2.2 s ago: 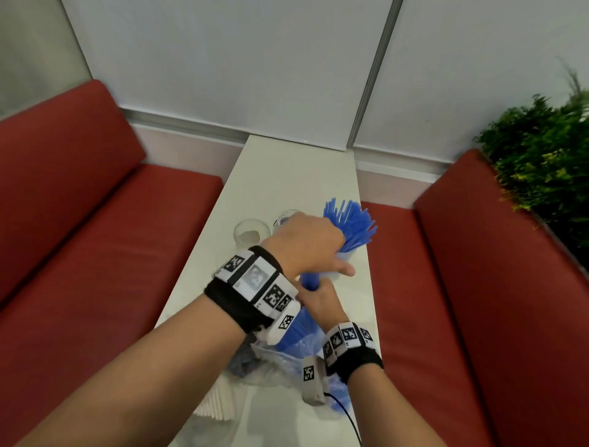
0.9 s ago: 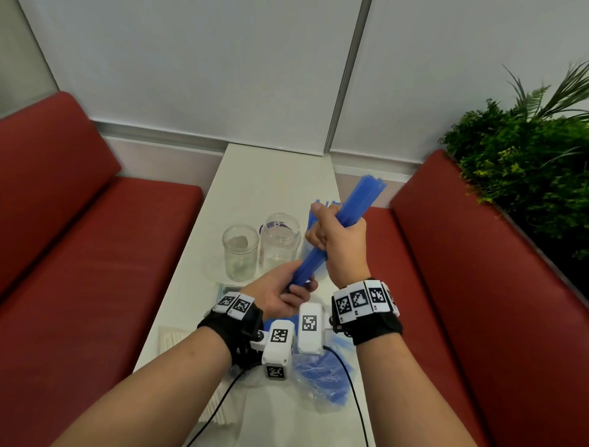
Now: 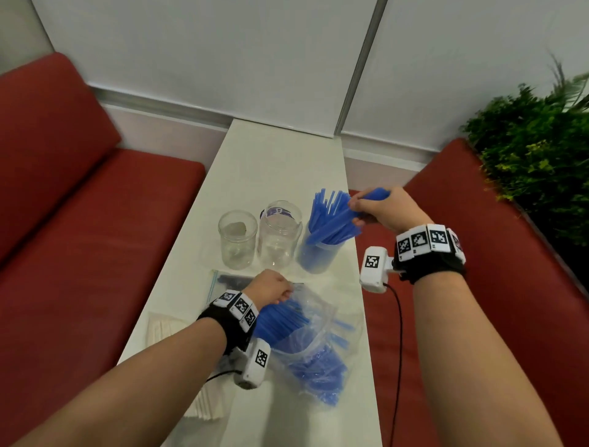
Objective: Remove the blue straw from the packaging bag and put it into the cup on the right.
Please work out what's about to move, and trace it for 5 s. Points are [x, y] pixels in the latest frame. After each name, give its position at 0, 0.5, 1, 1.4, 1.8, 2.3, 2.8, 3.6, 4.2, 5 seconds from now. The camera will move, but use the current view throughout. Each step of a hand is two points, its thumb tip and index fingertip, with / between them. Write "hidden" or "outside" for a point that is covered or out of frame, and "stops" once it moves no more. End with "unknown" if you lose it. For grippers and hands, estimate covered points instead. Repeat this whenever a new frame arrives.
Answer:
bunch of blue straws: [345, 218] [334, 226] hidden hidden hidden hidden hidden hidden hidden hidden
bunch of blue straws: hidden hidden hidden hidden hidden [310, 274] [344, 232] [352, 217] [360, 198] [346, 211]
left hand: [291, 284]/[292, 294] [288, 321]/[298, 299] [289, 298]/[288, 297] [283, 298]/[283, 297] [293, 279]/[288, 280] [371, 226]/[370, 231] [308, 252]/[320, 274] [287, 245]/[301, 260] [297, 298]/[297, 301] [291, 324]/[298, 300]
right hand: [351, 206]/[350, 206] [334, 224]/[333, 223] [317, 218]/[335, 200] [317, 246]/[307, 227] [287, 297]/[285, 294] [295, 252]/[303, 257] [337, 186]/[352, 220] [355, 206]/[351, 206] [365, 196]/[359, 194] [349, 202]/[346, 203]

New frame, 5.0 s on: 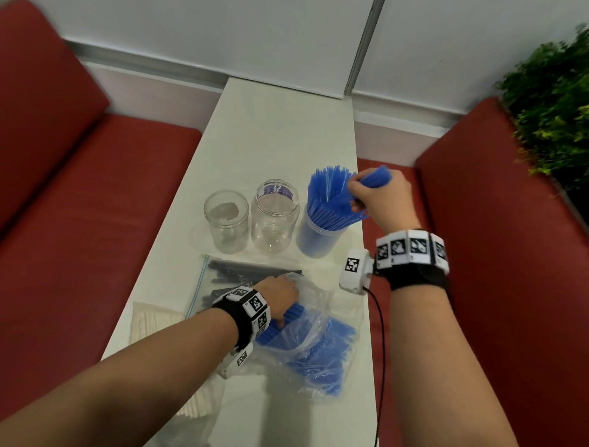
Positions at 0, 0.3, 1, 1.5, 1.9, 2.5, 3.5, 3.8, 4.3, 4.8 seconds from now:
bunch of blue straws: hidden hidden hidden [284, 273] [300, 263] [330, 210] [350, 193] [344, 197] hidden hidden
left hand: [284, 319]/[294, 292] [284, 291]/[289, 287] [270, 288]/[267, 288] [323, 253]/[293, 251] [326, 141]/[342, 170] [306, 252]/[318, 268] [295, 299]/[299, 299] [290, 319]/[298, 297] [283, 297]/[288, 295] [269, 289]/[267, 290]
right hand: [352, 185]/[348, 186] [339, 165]/[354, 138] [311, 237]/[303, 199] [252, 264]/[264, 282] [266, 235]/[284, 263] [276, 197]/[296, 216] [349, 178]/[348, 177] [346, 183]/[347, 189] [333, 177]/[343, 157] [326, 208]/[325, 177]

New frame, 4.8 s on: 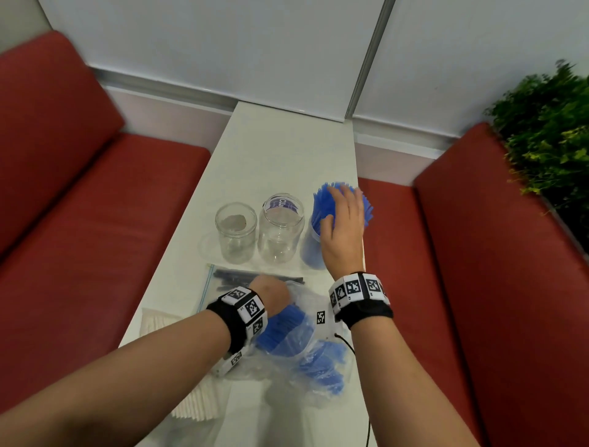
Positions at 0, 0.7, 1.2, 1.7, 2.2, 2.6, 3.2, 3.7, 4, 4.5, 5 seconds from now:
bunch of blue straws: hidden [293, 288] [351, 216] [338, 226] [354, 217] [349, 210] hidden hidden hidden hidden hidden
bunch of blue straws: hidden hidden hidden hidden hidden hidden hidden hidden hidden [294, 276] [348, 227]
left hand: [276, 295]/[274, 297] [351, 248]/[313, 252] [300, 249]/[318, 275] [301, 260]/[301, 272] [299, 288]/[301, 297] [293, 333]/[296, 311] [291, 304]/[289, 303] [278, 302]/[279, 301] [288, 280]/[284, 278] [373, 239]/[324, 244] [318, 236]/[322, 270]
right hand: [331, 218]/[330, 190] [272, 259]/[282, 271] [321, 193]/[346, 226] [309, 218]/[318, 239] [352, 207]/[354, 208] [353, 202]/[354, 203] [341, 192]/[359, 179] [338, 217]/[336, 196] [283, 314]/[279, 303] [273, 253]/[282, 264] [325, 192]/[351, 227]

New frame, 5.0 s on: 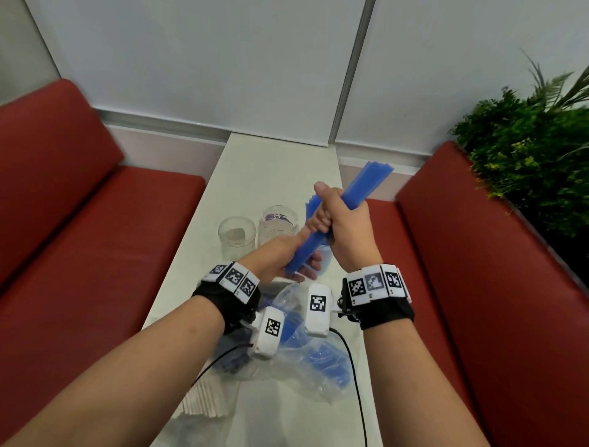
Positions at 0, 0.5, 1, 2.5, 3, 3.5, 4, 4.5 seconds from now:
bunch of blue straws: [336, 218] [338, 236] [364, 194] hidden hidden hidden hidden hidden
bunch of blue straws: hidden hidden hidden [279, 302] [279, 267] [315, 244] [324, 224] [330, 232]
left hand: [312, 231]/[317, 260] [305, 248]/[303, 270] [300, 307]/[299, 308] [273, 279]/[273, 274] [292, 256]/[269, 250] [283, 161]/[311, 188] [306, 255]/[315, 267] [292, 266]/[295, 274]
right hand: [315, 188]/[337, 214] [332, 230]/[329, 233] [357, 191]/[356, 191] [291, 286]/[276, 263] [256, 264]/[263, 272] [291, 216]/[307, 237] [297, 205]/[312, 220] [321, 231]/[321, 233]

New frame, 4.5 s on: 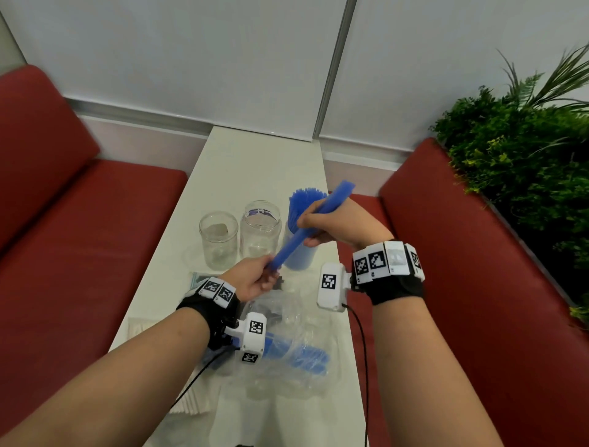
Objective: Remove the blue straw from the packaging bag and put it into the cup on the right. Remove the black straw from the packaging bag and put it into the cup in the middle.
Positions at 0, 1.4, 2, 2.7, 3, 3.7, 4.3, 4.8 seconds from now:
bunch of blue straws: [294, 353] [296, 339] [276, 286] [315, 219] [318, 217] [324, 194] hidden hidden
clear plastic packaging bag: [290, 346] [290, 346] [290, 346] [290, 346] [290, 346] [290, 346] [290, 346] [301, 327]
left hand: [274, 261]/[277, 268] [268, 317]/[264, 317] [264, 261]/[260, 259] [292, 215]/[298, 235] [296, 258]/[297, 264] [294, 295]/[289, 303] [303, 329]/[286, 326] [289, 309]/[281, 312]
right hand: [301, 225]/[301, 227] [298, 213]/[313, 196] [251, 288]/[253, 291] [288, 202]/[307, 222] [292, 203]/[312, 222] [323, 189]/[322, 190] [311, 184]/[323, 172] [327, 214]/[329, 198]

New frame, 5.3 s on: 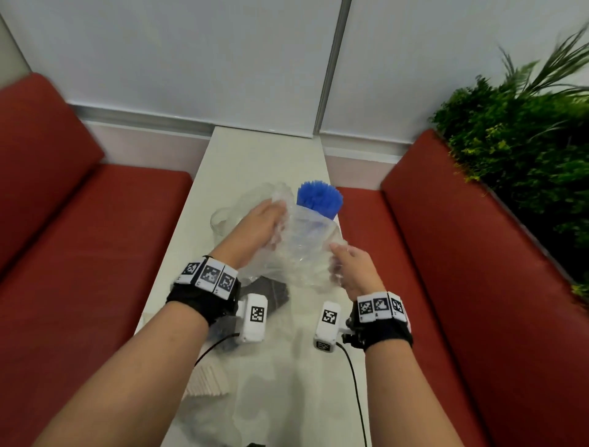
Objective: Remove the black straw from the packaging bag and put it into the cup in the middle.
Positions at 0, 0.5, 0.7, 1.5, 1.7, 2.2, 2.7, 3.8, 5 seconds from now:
clear plastic packaging bag: [287, 240] [283, 207] [284, 218] [299, 244] [284, 243] [283, 222] [266, 237] [272, 269] [309, 261]
left hand: [286, 203]/[287, 216] [209, 153]/[207, 157] [201, 206]/[215, 193] [286, 229]/[276, 202] [268, 216]/[270, 204] [189, 133]/[200, 153] [276, 171]/[273, 134] [268, 144]/[268, 185] [266, 161]/[242, 155]
right hand: [332, 244]/[327, 252] [378, 209]/[368, 214] [379, 221]/[369, 218] [343, 213]/[357, 196] [332, 205]/[344, 184] [374, 204]/[373, 201] [326, 220]/[356, 195] [259, 231]/[271, 213] [411, 164]/[395, 173]

